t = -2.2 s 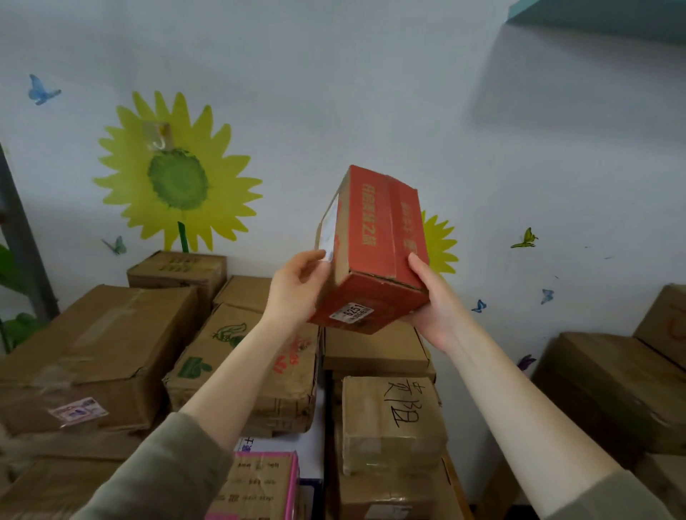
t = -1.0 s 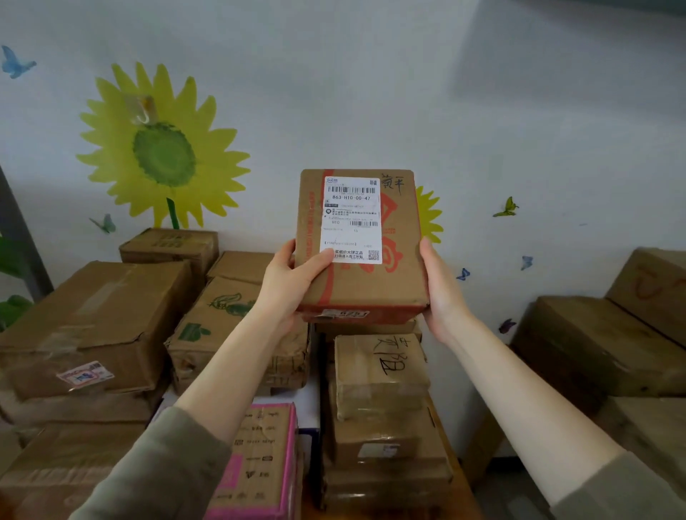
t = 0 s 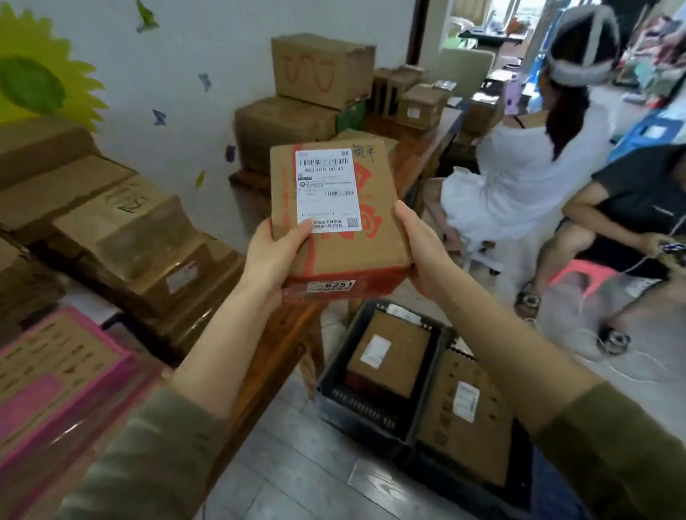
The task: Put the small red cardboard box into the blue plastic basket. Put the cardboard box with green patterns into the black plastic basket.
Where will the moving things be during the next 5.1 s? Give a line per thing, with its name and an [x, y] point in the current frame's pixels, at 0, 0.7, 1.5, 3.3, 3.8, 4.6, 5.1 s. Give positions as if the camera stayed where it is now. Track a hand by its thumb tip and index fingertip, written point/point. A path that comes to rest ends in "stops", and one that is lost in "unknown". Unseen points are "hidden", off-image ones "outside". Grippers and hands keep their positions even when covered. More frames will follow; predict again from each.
small red cardboard box: [338, 218] [571, 334] [630, 434] [548, 478] [549, 455] [560, 462] [560, 462]
left hand: [309, 217]/[295, 215] [625, 322]/[593, 315] [662, 388]/[638, 383] [553, 440]/[550, 443] unknown
right hand: [392, 203]/[379, 214] outside/[674, 346] outside [564, 479]/[566, 490] [559, 468]/[563, 468] [581, 460]/[577, 467] [559, 415]/[553, 411]

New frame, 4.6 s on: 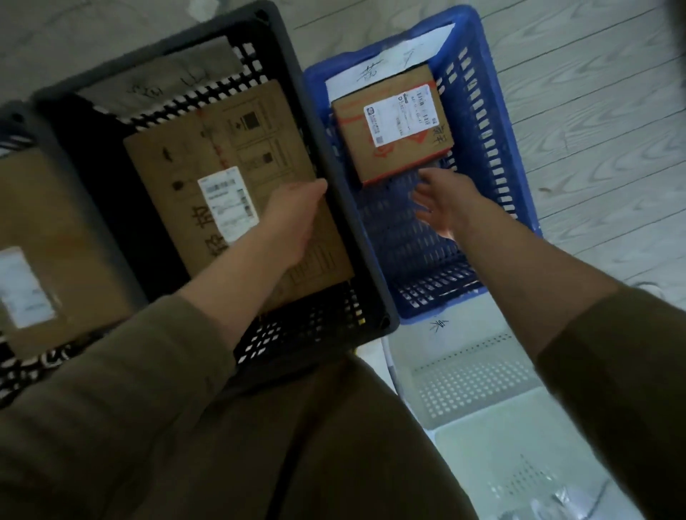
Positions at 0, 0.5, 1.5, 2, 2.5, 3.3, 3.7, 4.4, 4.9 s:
left hand: [328, 183]/[333, 190] [78, 355]/[104, 336] unknown
right hand: [413, 175]/[414, 180] [292, 221]/[276, 214] unknown

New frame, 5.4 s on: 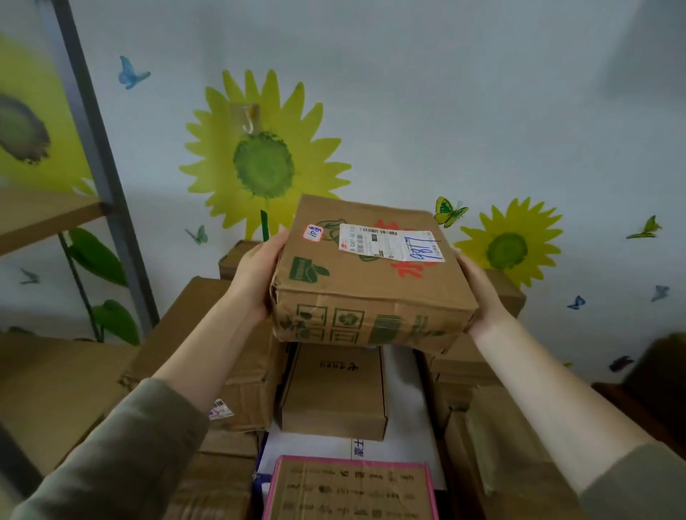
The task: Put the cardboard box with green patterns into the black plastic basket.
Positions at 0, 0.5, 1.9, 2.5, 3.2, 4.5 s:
cardboard box with green patterns: [372, 270] [366, 284] outside outside outside hidden
left hand: [289, 232]/[305, 244] [287, 258]/[297, 264] outside outside outside outside
right hand: [443, 247]/[419, 247] [439, 264]/[423, 268] outside unknown

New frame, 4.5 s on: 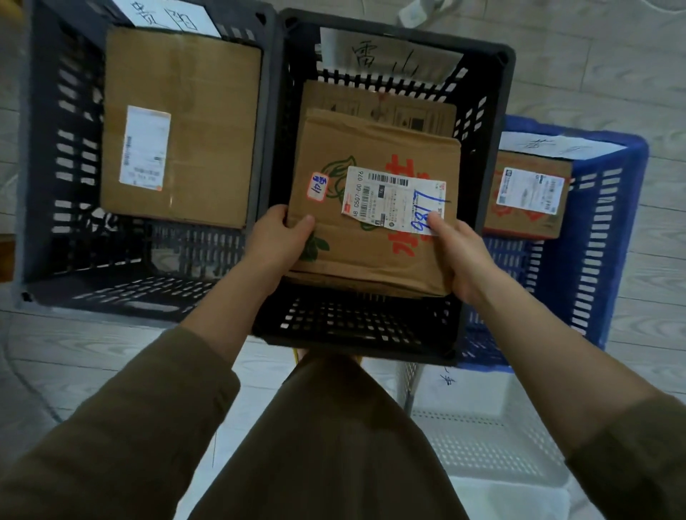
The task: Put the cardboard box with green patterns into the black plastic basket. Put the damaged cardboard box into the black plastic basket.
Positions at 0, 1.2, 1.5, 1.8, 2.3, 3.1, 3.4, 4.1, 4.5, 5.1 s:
cardboard box with green patterns: [375, 202] [360, 123] [361, 122] [359, 117] [362, 120] [277, 166] [277, 166] hidden hidden hidden
left hand: [308, 210]/[301, 207] [303, 165]/[297, 175] [304, 163]/[303, 180] [319, 193]/[314, 169] [334, 190]/[323, 167] outside unknown
right hand: [427, 212]/[426, 218] [408, 137]/[407, 141] [406, 138]/[407, 142] [387, 168]/[399, 140] [379, 179]/[388, 155] outside unknown

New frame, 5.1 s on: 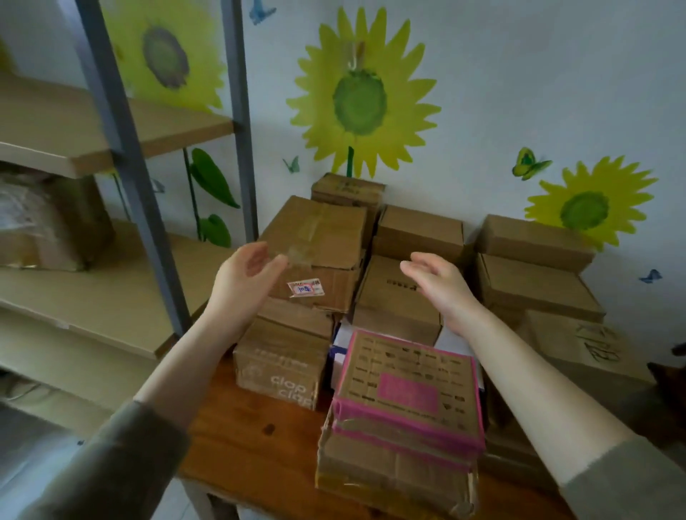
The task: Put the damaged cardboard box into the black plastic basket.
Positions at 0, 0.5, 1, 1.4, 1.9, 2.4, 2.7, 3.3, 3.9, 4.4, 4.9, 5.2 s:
damaged taped brown cardboard box: [313, 250] [309, 244] [314, 238] [331, 206] [362, 209] [353, 209] [348, 218] [351, 269] outside outside outside outside
left hand: [285, 252]/[268, 235] [266, 218]/[256, 219] [282, 218]/[281, 228] [295, 183]/[293, 196] [285, 188]/[304, 171] [299, 185]/[314, 188] [291, 184]/[311, 199] [283, 219]/[305, 232] outside outside outside outside
right hand: [402, 261]/[408, 251] [357, 232]/[365, 242] [360, 231]/[349, 241] [385, 194]/[371, 203] [424, 205]/[402, 204] [404, 193]/[400, 192] [405, 206]/[402, 198] [425, 266]/[424, 252] outside outside outside outside

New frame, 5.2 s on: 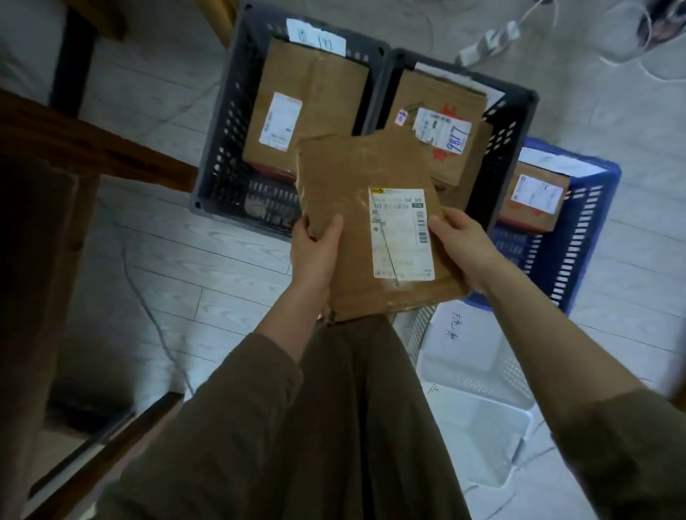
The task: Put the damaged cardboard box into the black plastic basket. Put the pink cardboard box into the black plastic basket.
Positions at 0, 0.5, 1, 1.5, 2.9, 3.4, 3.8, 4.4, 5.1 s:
damaged taped brown cardboard box: [377, 225] [412, 215] [414, 213] [405, 210] [414, 206] [396, 211] [396, 211] [396, 211] hidden
left hand: [340, 212]/[318, 212] [393, 228]/[379, 235] [408, 239]/[400, 242] [399, 237]/[389, 243] [372, 226]/[379, 198] [359, 205]/[337, 189] [201, 226]/[177, 213] unknown
right hand: [429, 213]/[426, 210] [451, 198]/[448, 191] [444, 187]/[438, 180] [445, 193]/[448, 180] [432, 241]/[441, 212] [414, 199]/[425, 183] [287, 144]/[289, 129] unknown

